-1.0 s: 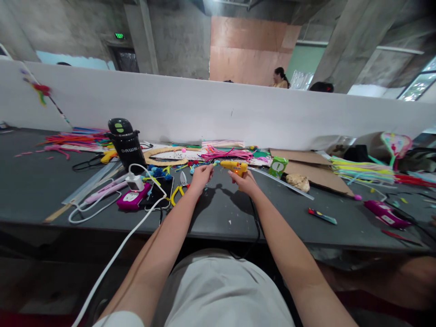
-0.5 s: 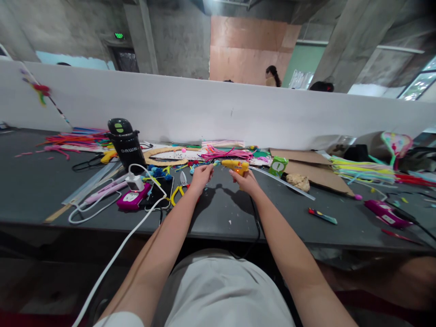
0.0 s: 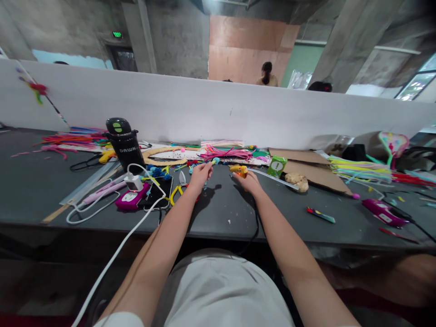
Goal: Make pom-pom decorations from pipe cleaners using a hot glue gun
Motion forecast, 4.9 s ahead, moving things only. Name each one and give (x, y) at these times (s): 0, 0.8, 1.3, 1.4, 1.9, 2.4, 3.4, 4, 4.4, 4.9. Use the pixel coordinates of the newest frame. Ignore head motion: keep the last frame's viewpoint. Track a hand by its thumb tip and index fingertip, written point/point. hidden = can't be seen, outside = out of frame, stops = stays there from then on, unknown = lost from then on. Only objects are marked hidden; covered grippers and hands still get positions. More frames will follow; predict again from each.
light blue pipe cleaner pom-pom on a stem: (215, 161) (203, 155) (207, 157) (208, 157) (220, 165) (223, 166) stops
small light blue pipe cleaner piece: hidden (203, 183) (203, 183) (204, 184) (218, 174) (221, 171) (221, 169) hidden hidden hidden
left hand: (213, 163)/(212, 171) (203, 158)/(203, 165) (205, 158)/(206, 166) (206, 159)/(207, 166) (216, 167)/(216, 175) (219, 169)/(217, 176) (220, 166)/(216, 176) (221, 167)/(220, 175) stops
right hand: (234, 174)/(237, 177) (232, 197)/(236, 200) (208, 190)/(207, 191) (210, 189)/(209, 190) (218, 176)/(222, 173) (218, 174)/(224, 172) (220, 172)/(220, 175) (228, 168)/(227, 169) stops

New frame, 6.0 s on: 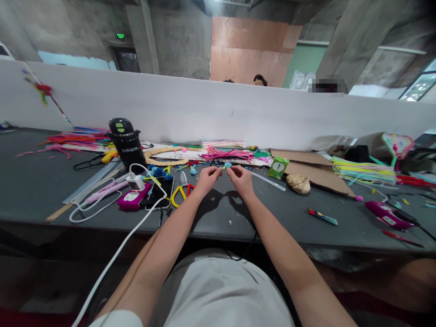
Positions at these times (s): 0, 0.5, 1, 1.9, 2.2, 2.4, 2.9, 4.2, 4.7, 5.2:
light blue pipe cleaner pom-pom on a stem: (228, 166) (228, 166) (228, 166) (228, 166) (224, 164) (218, 162) stops
left hand: (223, 169)/(221, 176) (223, 169)/(222, 176) (223, 169)/(221, 176) (224, 169)/(222, 176) (220, 166)/(219, 174) (215, 164)/(215, 172) stops
right hand: (228, 169)/(227, 170) (228, 169)/(228, 171) (228, 169)/(228, 170) (229, 169)/(229, 171) (228, 170)/(229, 176) (228, 189)/(237, 196) (236, 182)/(242, 183) (233, 174)/(237, 181) stops

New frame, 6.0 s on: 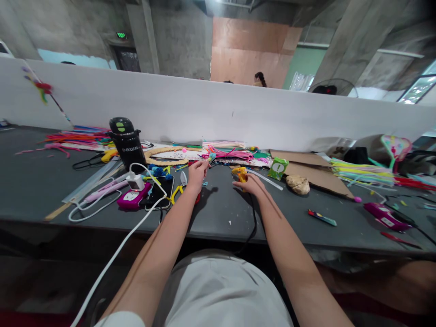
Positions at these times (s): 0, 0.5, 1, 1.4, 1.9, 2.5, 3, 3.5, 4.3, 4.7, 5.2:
light blue pipe cleaner pom-pom on a stem: (213, 156) (204, 154) (205, 155) (212, 159) (225, 164) (225, 165) (224, 164) (224, 165) stops
small light blue pipe cleaner piece: (206, 183) (206, 183) (211, 180) (215, 178) (222, 172) (222, 172) (221, 171) hidden hidden hidden hidden
left hand: (209, 160)/(210, 167) (203, 158)/(204, 164) (203, 158)/(205, 164) (210, 162)/(212, 169) (221, 168)/(220, 175) (221, 168)/(220, 175) (221, 167)/(217, 176) (220, 166)/(219, 175) (223, 169)/(221, 176) stops
right hand: (234, 182)/(243, 183) (228, 198)/(230, 202) (200, 183)/(203, 180) (215, 176)/(217, 176) (221, 174)/(227, 172) (221, 175)/(226, 173) (220, 173)/(220, 177) (228, 170)/(226, 171) stops

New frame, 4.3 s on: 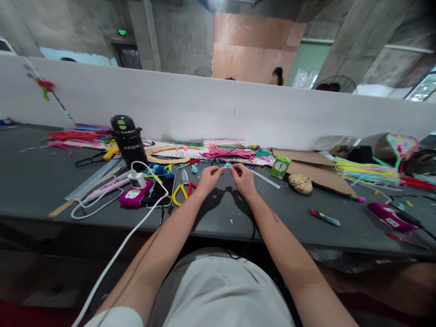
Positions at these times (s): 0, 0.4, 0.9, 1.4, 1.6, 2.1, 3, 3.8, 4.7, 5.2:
light blue pipe cleaner pom-pom on a stem: (227, 166) (228, 166) (227, 166) (225, 164) (224, 166) (226, 168) (226, 169) (226, 168) (221, 163) (215, 156)
left hand: (225, 168)/(223, 175) (224, 169)/(223, 175) (223, 170)/(222, 176) (220, 165)/(218, 174) (219, 166)/(215, 174) (222, 168)/(218, 176) (222, 168)/(218, 176) (221, 168)/(218, 175) (217, 164)/(215, 172) (211, 158)/(212, 168)
right hand: (231, 167)/(230, 170) (231, 167)/(231, 170) (231, 167)/(230, 169) (232, 167)/(231, 167) (230, 168)/(229, 165) (229, 168)/(228, 170) (229, 169)/(228, 170) (228, 171)/(228, 170) (232, 171)/(230, 173) (226, 182)/(230, 189)

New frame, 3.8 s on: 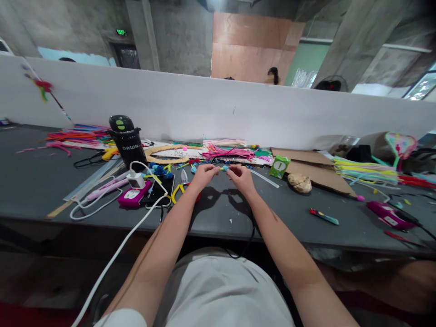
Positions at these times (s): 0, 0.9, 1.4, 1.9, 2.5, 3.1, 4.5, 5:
light blue pipe cleaner pom-pom on a stem: (225, 168) (220, 162) (214, 156) (215, 157) (216, 160) stops
left hand: (220, 168)/(218, 175) (216, 164)/(214, 172) (210, 157)/(211, 167) (211, 158)/(212, 167) (212, 161)/(212, 167) (213, 161)/(213, 169) stops
right hand: (227, 171)/(227, 170) (232, 170)/(229, 173) (225, 182)/(230, 189) unknown

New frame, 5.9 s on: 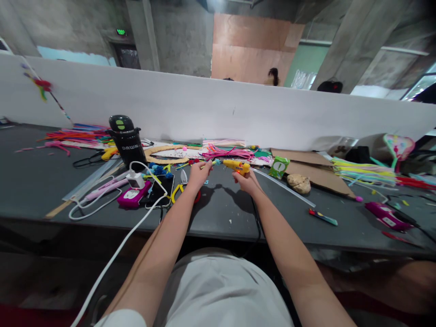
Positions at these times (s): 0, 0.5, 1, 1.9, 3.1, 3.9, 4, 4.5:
light blue pipe cleaner pom-pom on a stem: (217, 162) (215, 159) (214, 158) (213, 158) (207, 155) (224, 164) stops
small light blue pipe cleaner piece: (206, 183) (206, 183) (206, 183) (206, 183) (206, 183) (221, 172) stops
left hand: (213, 161)/(212, 171) (210, 159)/(210, 168) (209, 158)/(210, 167) (207, 158)/(208, 165) (203, 156)/(205, 163) (219, 165)/(219, 173) stops
right hand: (233, 174)/(235, 179) (234, 177)/(238, 178) (235, 180)/(244, 182) (224, 199)/(218, 198) (211, 183)/(209, 182) (218, 173)/(227, 172) (219, 173)/(227, 172) (220, 171)/(221, 174)

